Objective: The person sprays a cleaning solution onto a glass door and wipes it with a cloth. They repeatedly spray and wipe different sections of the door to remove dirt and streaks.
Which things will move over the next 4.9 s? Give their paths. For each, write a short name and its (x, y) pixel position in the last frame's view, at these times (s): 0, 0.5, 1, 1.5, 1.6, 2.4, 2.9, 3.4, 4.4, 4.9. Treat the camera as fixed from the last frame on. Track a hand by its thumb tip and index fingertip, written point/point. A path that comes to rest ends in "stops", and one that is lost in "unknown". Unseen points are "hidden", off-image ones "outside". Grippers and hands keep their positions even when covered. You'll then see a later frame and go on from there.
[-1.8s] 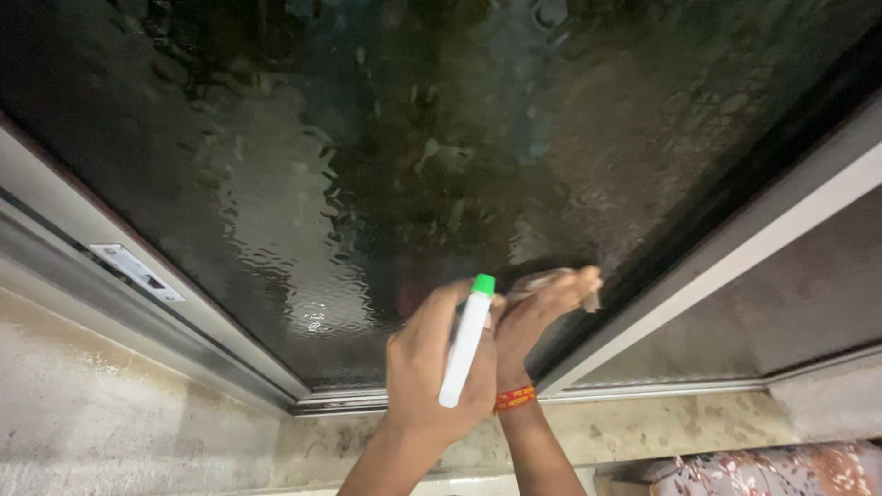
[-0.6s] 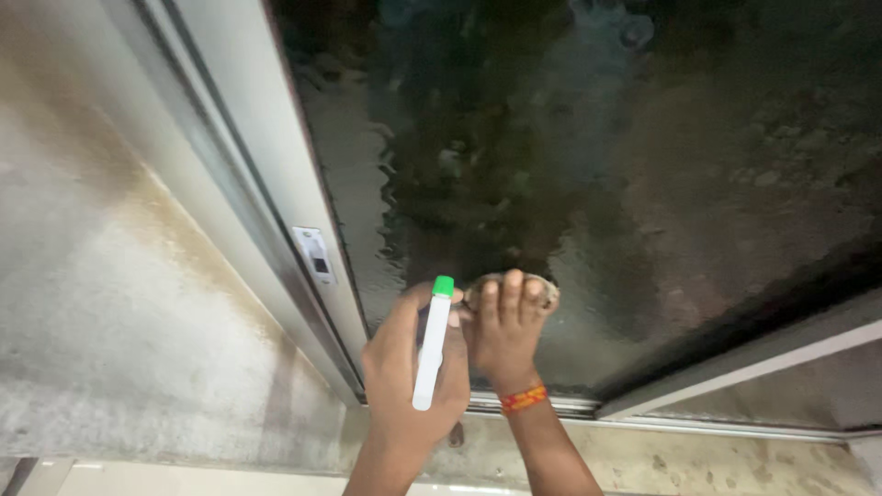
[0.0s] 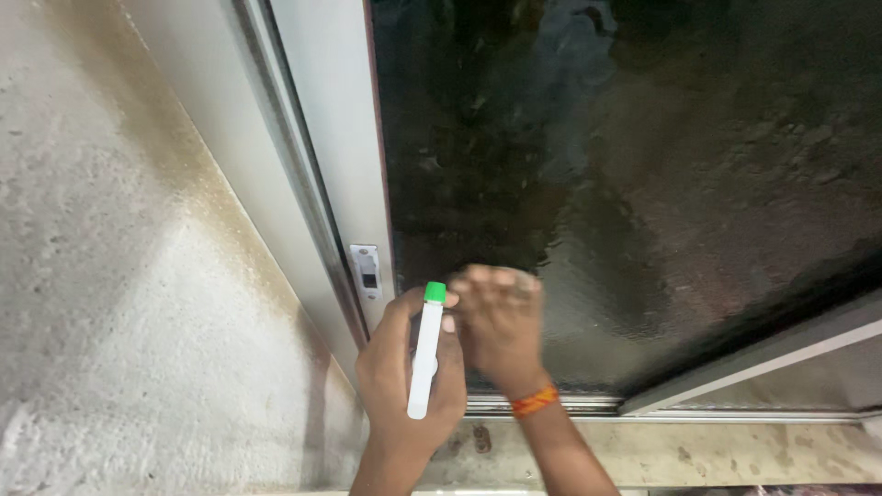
spray bottle with white head and green nozzle: (426, 353) (444, 350) (511, 339) (550, 341) (549, 344) (631, 337) (672, 299) (671, 299) (539, 308) (449, 349)
crumpled beige cloth: (499, 281) (479, 270) (627, 258) (634, 258) (631, 253) (680, 263) (757, 250) (761, 233) (662, 263) (594, 287)
left hand: (442, 317)/(437, 294) (462, 318)/(454, 292) (526, 312)/(521, 285) (557, 319)/(553, 284) (558, 325)/(554, 286) (639, 321)/(633, 282) (678, 285)/(675, 251) (676, 284)/(674, 254) (548, 286)/(547, 260) (467, 310)/(466, 284)
right hand: (457, 309)/(460, 269) (446, 306)/(447, 258) (622, 239)/(623, 229) (621, 242)/(627, 233) (617, 239)/(623, 228) (658, 266)/(673, 228) (714, 263)/(791, 222) (726, 242)/(815, 203) (624, 273)/(700, 232) (562, 287)/(572, 250)

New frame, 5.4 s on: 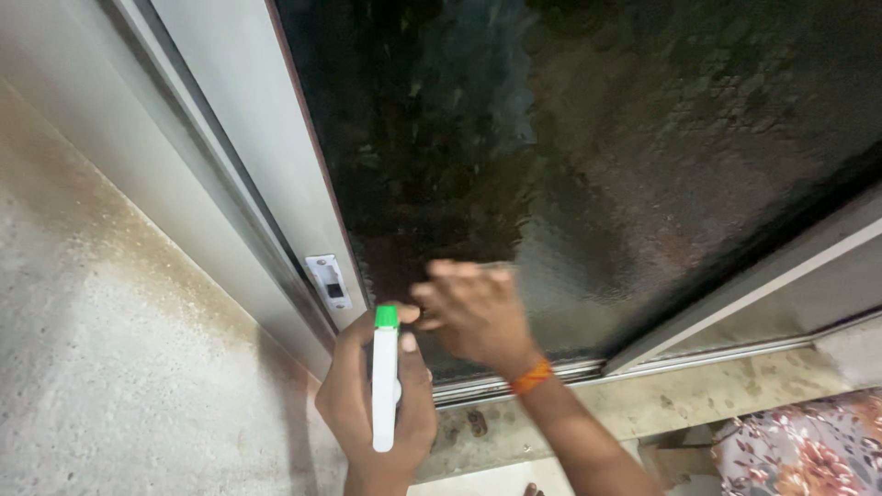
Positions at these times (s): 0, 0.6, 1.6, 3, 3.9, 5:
spray bottle with white head and green nozzle: (384, 380) (453, 344) (630, 268) (484, 312) (398, 358) (304, 390)
crumpled beige cloth: (475, 280) (553, 251) (762, 188) (700, 237) (516, 221) (417, 276)
left hand: (405, 336)/(399, 310) (469, 303)/(464, 278) (633, 245)/(632, 218) (498, 278)/(496, 258) (420, 314)/(418, 286) (326, 342)/(318, 319)
right hand: (421, 320)/(422, 276) (521, 279)/(512, 248) (745, 193)/(762, 174) (703, 236)/(709, 246) (502, 239)/(498, 225) (402, 285)/(383, 268)

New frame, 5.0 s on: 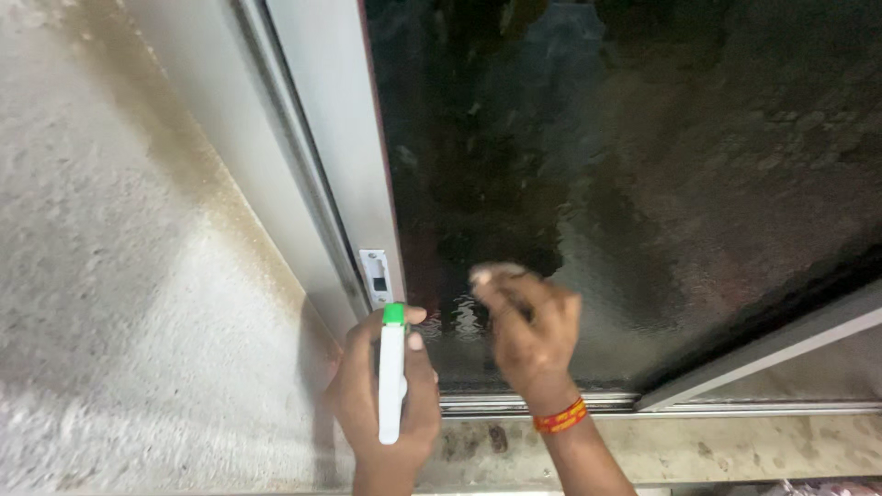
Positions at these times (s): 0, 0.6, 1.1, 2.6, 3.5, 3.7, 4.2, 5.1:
spray bottle with white head and green nozzle: (391, 375) (386, 373) (403, 379) (722, 277) (626, 302) (602, 305) (520, 337) (414, 351)
crumpled beige cloth: (499, 281) (481, 266) (483, 284) (727, 239) (781, 252) (627, 263) (575, 278) (488, 238)
left hand: (413, 332)/(410, 310) (394, 349)/(390, 320) (413, 353)/(403, 326) (729, 264)/(727, 233) (635, 284)/(634, 256) (613, 285)/(614, 258) (535, 307)/(536, 285) (430, 328)/(423, 297)
right hand: (481, 288)/(469, 269) (470, 274)/(458, 266) (472, 292)/(469, 282) (725, 254)/(752, 233) (736, 273)/(790, 248) (608, 301)/(616, 269) (563, 310)/(558, 277) (464, 289)/(455, 248)

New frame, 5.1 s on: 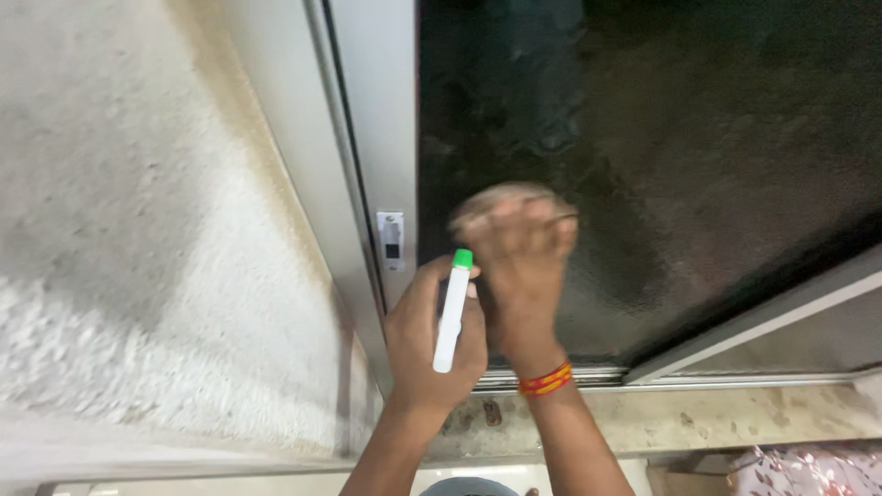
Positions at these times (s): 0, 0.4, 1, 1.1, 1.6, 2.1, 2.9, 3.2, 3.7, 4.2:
spray bottle with white head and green nozzle: (452, 313) (430, 328) (503, 316) (521, 308) (644, 266) (734, 250) (637, 277) (584, 288) (495, 310) (445, 330)
crumpled beige cloth: (513, 209) (557, 195) (575, 194) (508, 225) (760, 217) (837, 204) (716, 226) (630, 238) (578, 211) (519, 202)
left hand: (466, 291)/(461, 260) (441, 303)/(435, 270) (511, 287)/(505, 259) (532, 278)/(525, 249) (648, 249)/(649, 220) (741, 233)/(738, 207) (639, 263)/(639, 234) (588, 273)/(588, 242) (501, 294)/(492, 262) (452, 308)/(444, 279)
right hand: (486, 260)/(480, 218) (525, 234)/(513, 199) (553, 241)/(543, 205) (511, 268)/(500, 241) (702, 238)/(769, 216) (778, 224)/(854, 196) (668, 255)/(700, 224) (583, 264)/(625, 241) (528, 247)/(562, 211) (492, 244)/(483, 206)

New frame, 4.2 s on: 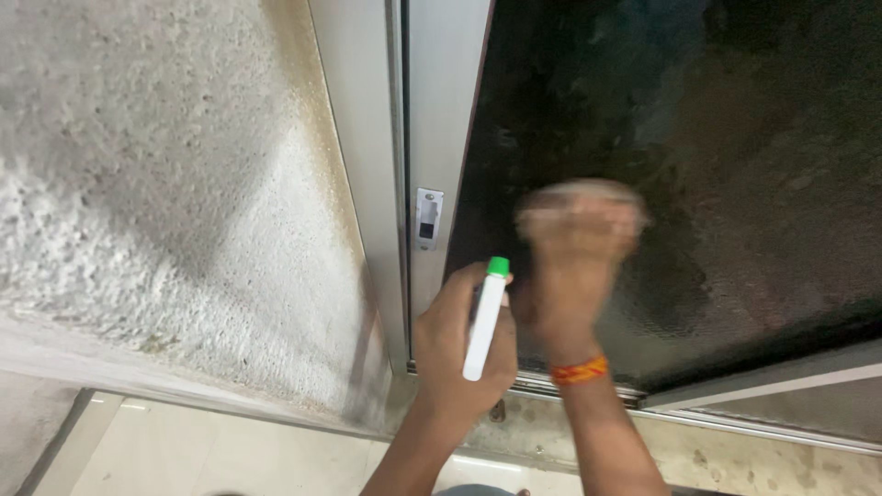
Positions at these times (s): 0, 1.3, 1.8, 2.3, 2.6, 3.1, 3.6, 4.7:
spray bottle with white head and green nozzle: (485, 321) (720, 292) (753, 278) (699, 273) (630, 281) (603, 293) (705, 299) (678, 292)
crumpled beige cloth: (582, 205) (711, 259) (752, 254) (756, 250) outside (851, 287) outside (717, 249)
left hand: (496, 300)/(494, 268) (730, 280)/(737, 252) (761, 265)/(768, 238) (706, 261)/(716, 233) (641, 270)/(649, 240) (618, 282)/(628, 256) (721, 290)/(728, 267) (686, 279)/(691, 248)
right hand: (544, 244)/(543, 203) (663, 295)/(675, 262) (725, 283)/(731, 256) (725, 274)/(732, 252) (822, 282)/outside (824, 296)/(856, 283) (871, 304)/outside (691, 284)/(719, 251)

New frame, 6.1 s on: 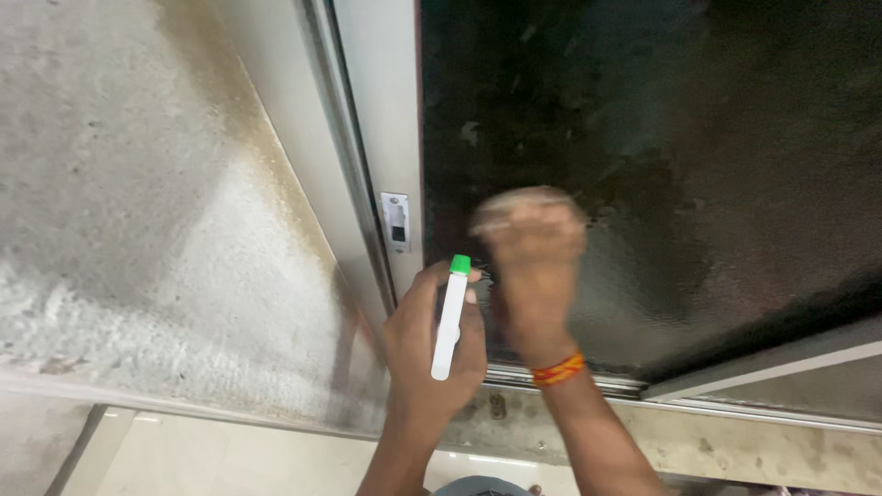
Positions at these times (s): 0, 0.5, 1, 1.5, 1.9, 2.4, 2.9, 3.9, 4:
spray bottle with white head and green nozzle: (451, 320) (562, 306) (696, 273) (701, 279) (600, 288) (531, 289) (579, 296) (593, 298) (590, 299)
crumpled beige cloth: (528, 211) (778, 281) outside (853, 251) (854, 263) (772, 256) (750, 257) (799, 260) (857, 253)
left hand: (465, 290)/(462, 266) (570, 287)/(572, 254) (703, 261)/(708, 229) (708, 269)/(709, 234) (611, 274)/(613, 246) (544, 273)/(546, 241) (590, 281)/(595, 252) (605, 284)/(607, 252) (602, 283)/(604, 255)
right hand: (514, 265)/(502, 231) (718, 288)/(791, 275) (823, 253)/outside (774, 261)/(868, 257) (798, 267)/(841, 257) (742, 250)/(784, 254) (740, 241)/(760, 243) (814, 252)/outside (819, 244)/outside

